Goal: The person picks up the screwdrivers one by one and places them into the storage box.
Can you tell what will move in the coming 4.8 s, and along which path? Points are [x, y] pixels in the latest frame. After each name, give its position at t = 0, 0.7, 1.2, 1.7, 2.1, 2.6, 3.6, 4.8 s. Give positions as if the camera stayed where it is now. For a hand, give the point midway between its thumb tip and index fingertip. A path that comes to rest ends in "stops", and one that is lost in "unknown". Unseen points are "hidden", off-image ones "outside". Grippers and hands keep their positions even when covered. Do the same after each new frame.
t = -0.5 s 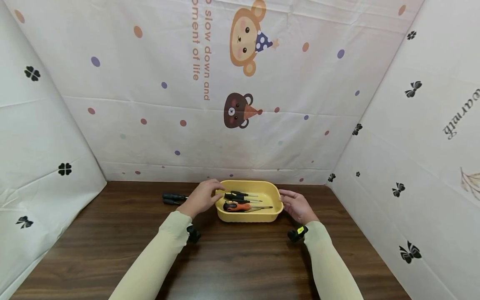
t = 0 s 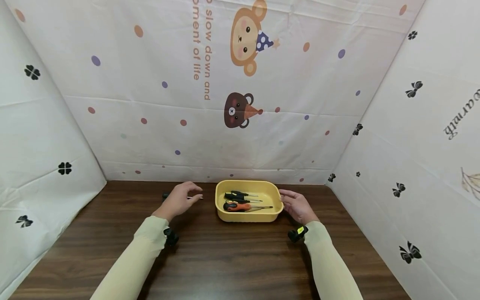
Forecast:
left hand: [202, 195] [176, 198] [173, 202] [172, 204] [171, 206] [172, 208] [173, 209] [176, 203]

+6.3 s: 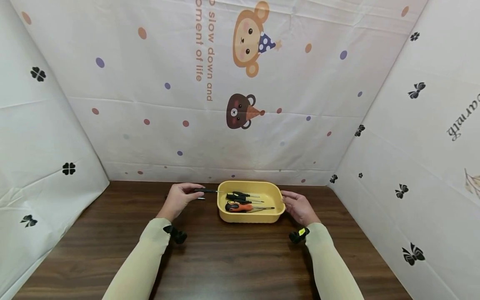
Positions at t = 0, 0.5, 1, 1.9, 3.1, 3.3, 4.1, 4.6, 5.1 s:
small black screwdriver: [205, 190] [221, 189] [231, 191] [243, 192] [246, 195] [245, 196] [245, 196] [244, 195] [240, 194]
left hand: [203, 192] [215, 190] [225, 191] [239, 193] [238, 198] [237, 196] [235, 195] [237, 196] [229, 191]

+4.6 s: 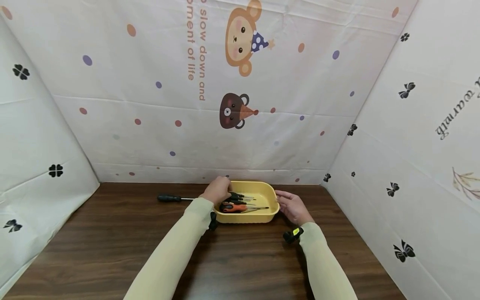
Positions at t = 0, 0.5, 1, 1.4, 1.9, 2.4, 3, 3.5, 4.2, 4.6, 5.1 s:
left hand: [231, 196] [223, 191] [200, 190] [181, 192] [168, 196] [170, 197] [171, 199] [170, 198] stops

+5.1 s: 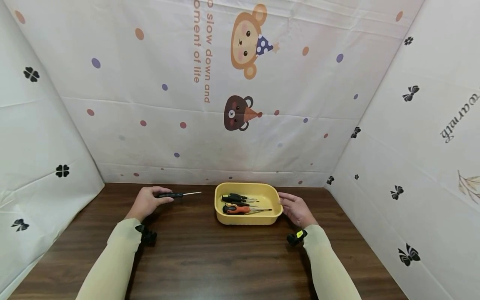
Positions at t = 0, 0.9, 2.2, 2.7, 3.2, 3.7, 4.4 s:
large black screwdriver: [179, 195] [185, 188] [203, 184] [214, 185] [224, 185] [231, 186] [239, 191]
left hand: [172, 197] [175, 191] [197, 186] [209, 186] [217, 186] [225, 186] [233, 191]

